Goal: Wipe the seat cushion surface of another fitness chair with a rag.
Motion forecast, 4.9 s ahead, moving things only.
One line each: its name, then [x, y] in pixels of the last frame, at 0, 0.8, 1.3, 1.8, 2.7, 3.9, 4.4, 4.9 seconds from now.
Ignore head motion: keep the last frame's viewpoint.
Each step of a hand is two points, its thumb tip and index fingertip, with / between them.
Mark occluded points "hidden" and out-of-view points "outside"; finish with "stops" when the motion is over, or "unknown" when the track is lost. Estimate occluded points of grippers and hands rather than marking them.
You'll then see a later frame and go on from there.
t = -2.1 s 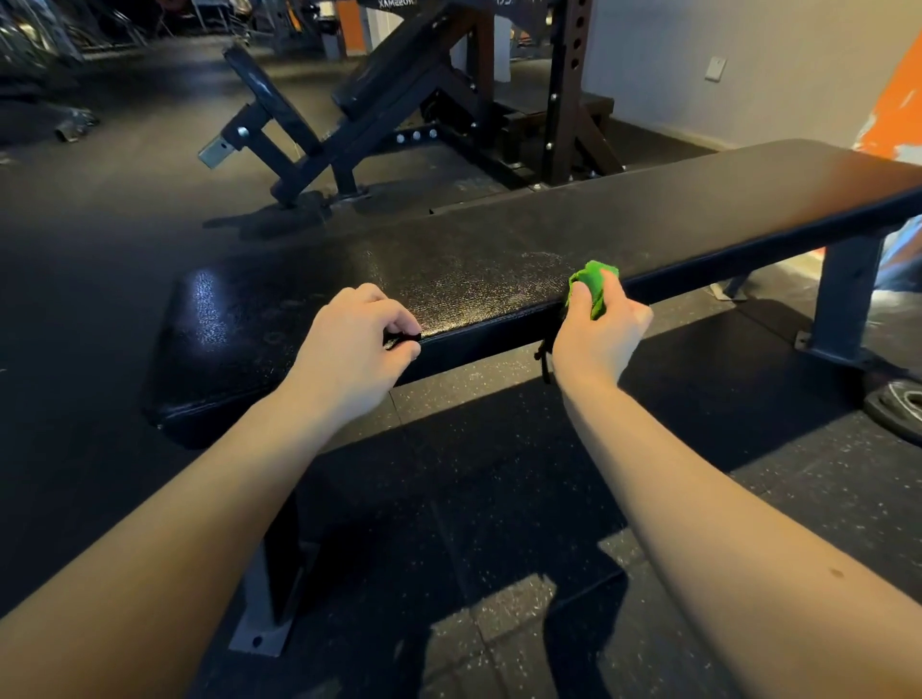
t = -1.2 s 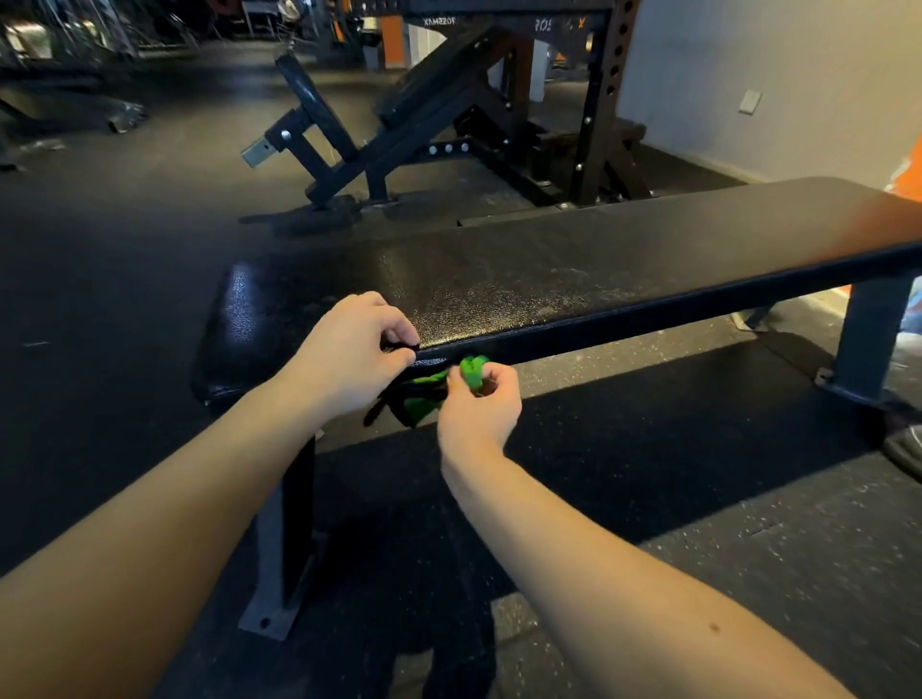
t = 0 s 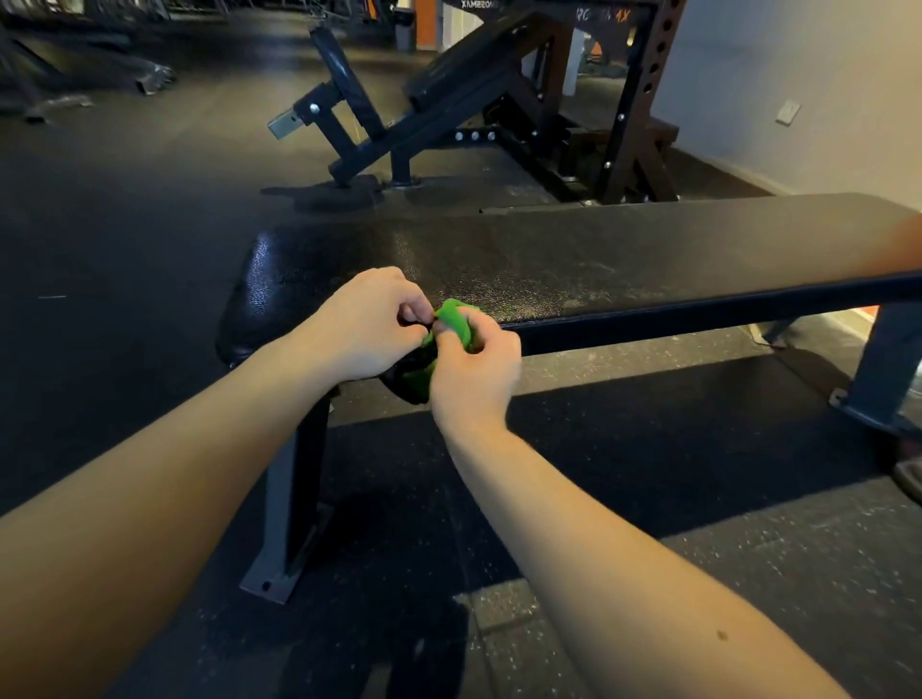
green and black rag: [441, 340] [472, 361] [405, 422] [357, 448] [295, 361] [428, 375] [348, 274] [401, 345]
left hand: [426, 327]/[434, 325] [465, 351]/[459, 346] [391, 380]/[395, 407] [350, 427]/[347, 420] [295, 370]/[281, 363] [401, 360]/[403, 339] [303, 339]/[298, 329] [322, 349]/[319, 341]
right hand: [442, 329]/[443, 311] [479, 347]/[475, 339] [421, 402]/[415, 388] [406, 415]/[376, 395] [480, 343]/[476, 316] [438, 369]/[438, 344] [354, 262]/[343, 257] [433, 345]/[406, 339]

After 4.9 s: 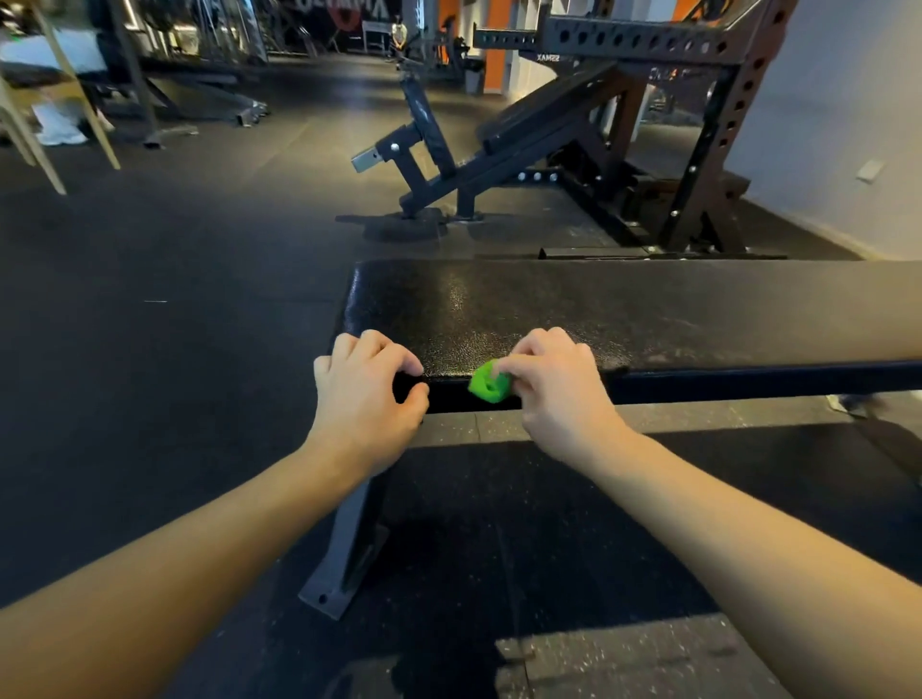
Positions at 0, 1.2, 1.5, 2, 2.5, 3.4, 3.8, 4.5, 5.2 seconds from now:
green and black rag: [491, 383] [488, 419] [546, 419] [533, 416] [531, 417] [516, 404] [544, 402] [507, 394] [282, 416]
left hand: [421, 381]/[420, 373] [474, 376]/[475, 376] [475, 377]/[476, 377] [477, 377]/[476, 377] [475, 375]/[479, 374] [475, 374]/[477, 375] [475, 376]/[477, 377] [395, 382]/[402, 370] [290, 423]/[293, 398]
right hand: [522, 387]/[496, 379] [506, 395]/[513, 398] [569, 391]/[572, 388] [558, 389]/[561, 385] [552, 391]/[555, 386] [520, 399]/[517, 392] [554, 390]/[557, 383] [516, 387]/[524, 381] [298, 428]/[272, 402]

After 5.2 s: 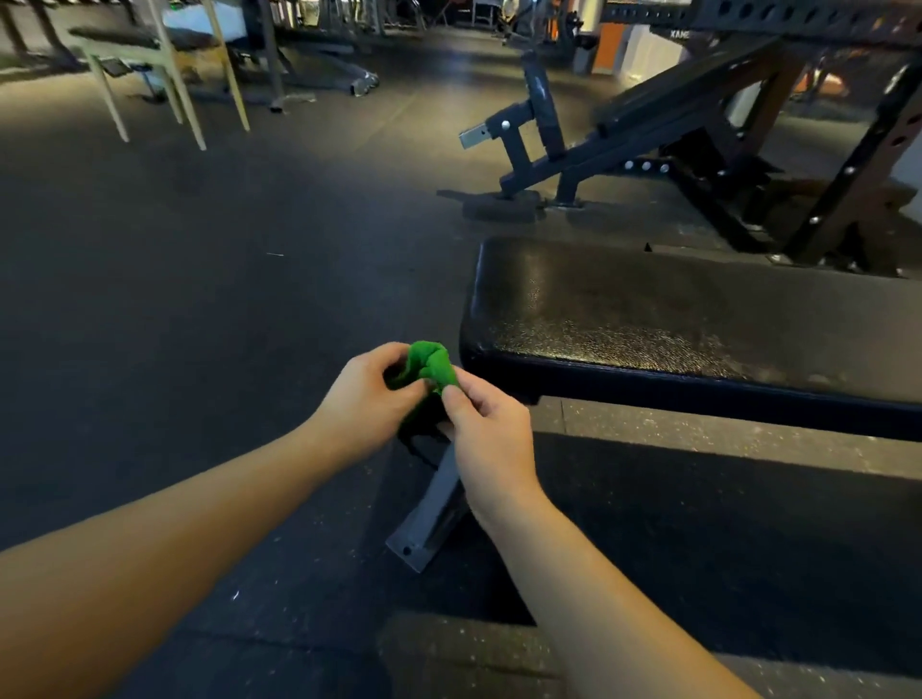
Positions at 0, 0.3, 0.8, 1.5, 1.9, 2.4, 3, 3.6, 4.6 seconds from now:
green and black rag: [426, 375] [453, 359] [461, 353] [460, 332] [462, 325] [465, 304] [469, 270] [489, 240] [465, 272]
left hand: [427, 383]/[433, 360] [445, 354]/[431, 347] [454, 356]/[446, 334] [447, 325]/[455, 325] [451, 323]/[460, 323] [456, 307]/[463, 308] [459, 274]/[468, 275] [480, 238]/[482, 235] [462, 278]/[468, 277]
right hand: [443, 389]/[428, 360] [509, 368]/[497, 346] [479, 348]/[483, 333] [475, 341]/[477, 324] [473, 337]/[475, 320] [467, 319]/[473, 303] [467, 319]/[469, 307] stops

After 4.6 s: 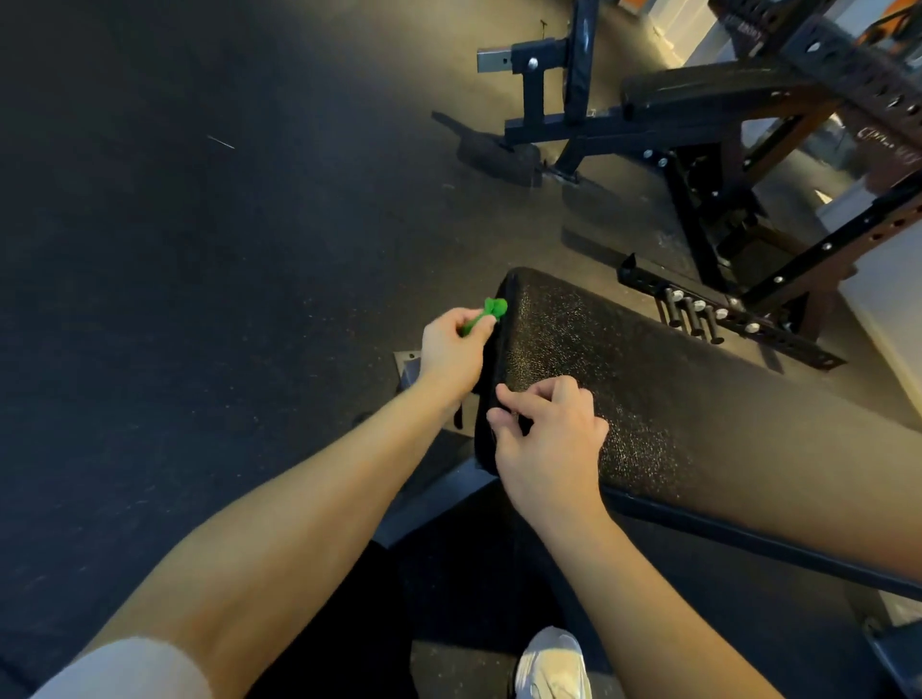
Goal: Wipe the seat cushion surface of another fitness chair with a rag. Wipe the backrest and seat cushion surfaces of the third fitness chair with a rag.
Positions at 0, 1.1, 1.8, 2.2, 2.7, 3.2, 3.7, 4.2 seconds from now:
green and black rag: [491, 313] [454, 424] hidden hidden outside outside outside outside
left hand: [487, 320]/[492, 319] [464, 384]/[469, 392] unknown

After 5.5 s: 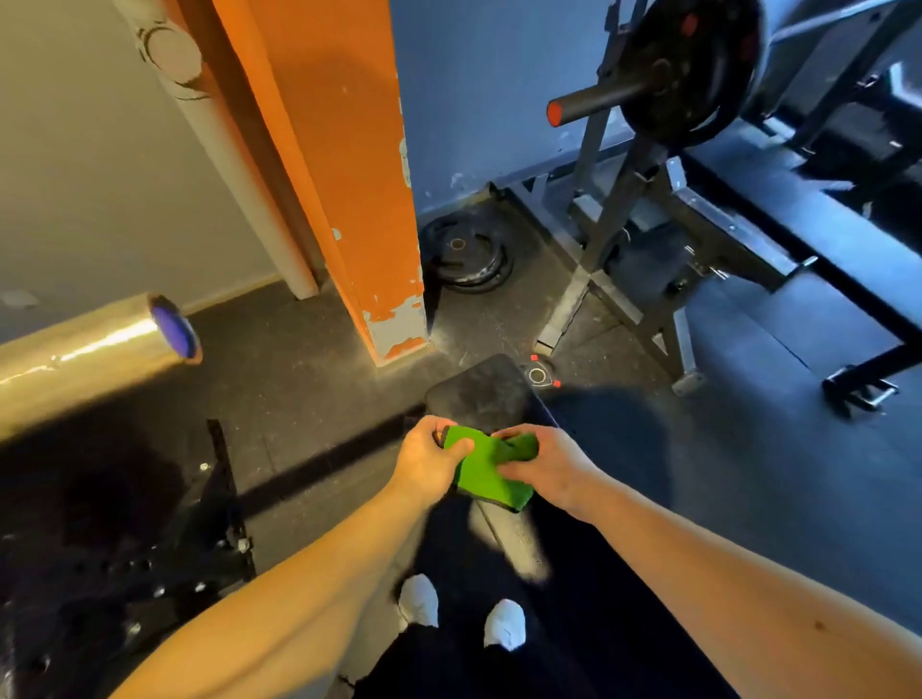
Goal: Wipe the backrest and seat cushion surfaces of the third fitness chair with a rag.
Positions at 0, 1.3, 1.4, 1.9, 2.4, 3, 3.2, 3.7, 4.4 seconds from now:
green and black rag: [490, 466] [475, 367] [478, 351] [474, 355] [471, 359] [490, 350] [495, 348] [459, 363] [421, 393]
left hand: [467, 446]/[454, 436] [459, 365]/[461, 364] [448, 366]/[450, 365] [432, 390]/[428, 388] [431, 390]/[425, 390] [431, 392]/[425, 393] [432, 392]/[425, 395] [430, 392]/[425, 399] [429, 401]/[425, 400]
right hand: [500, 476]/[493, 444] [475, 366]/[473, 360] [479, 354]/[476, 346] [474, 357]/[473, 355] [478, 360]/[478, 364] [493, 350]/[496, 356] [496, 351]/[501, 357] [461, 366]/[467, 369] [423, 389]/[422, 394]

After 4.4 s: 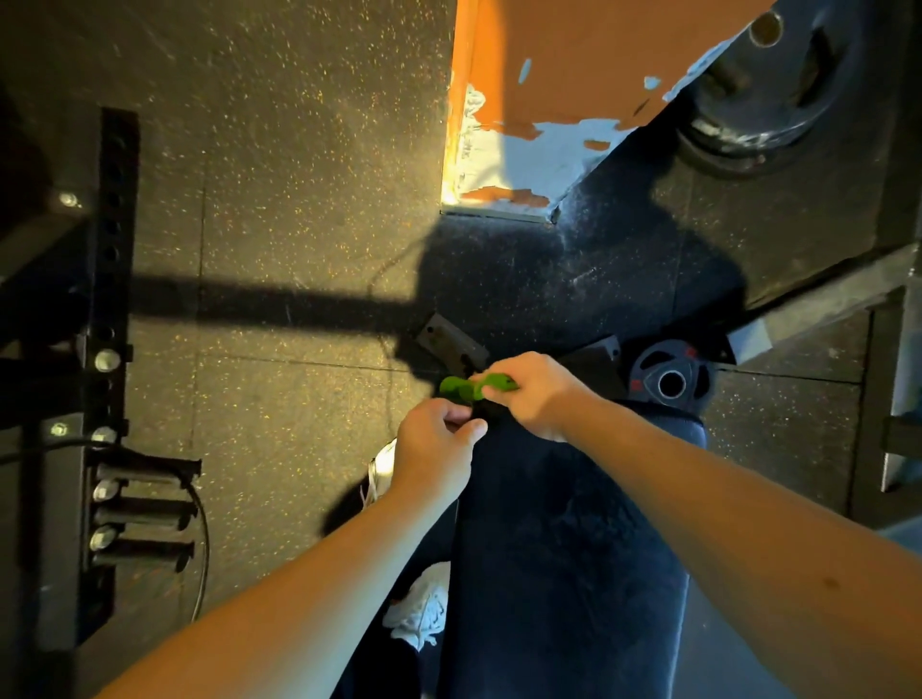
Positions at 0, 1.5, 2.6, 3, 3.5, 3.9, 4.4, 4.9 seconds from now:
green and black rag: [473, 388] [460, 404] [462, 569] outside [403, 537] [453, 458] [460, 442] [456, 477]
left hand: [480, 419]/[471, 414] [456, 434]/[460, 432] [436, 529]/[456, 533] [367, 674]/[402, 673] [394, 537]/[406, 523] [443, 461]/[447, 432] [453, 448]/[458, 413] [453, 477]/[457, 450]
right hand: [483, 386]/[475, 386] [461, 411]/[464, 424] [458, 606]/[456, 584] outside [412, 609]/[400, 614] [471, 512]/[497, 482] [476, 501]/[498, 471] [475, 500]/[500, 469]

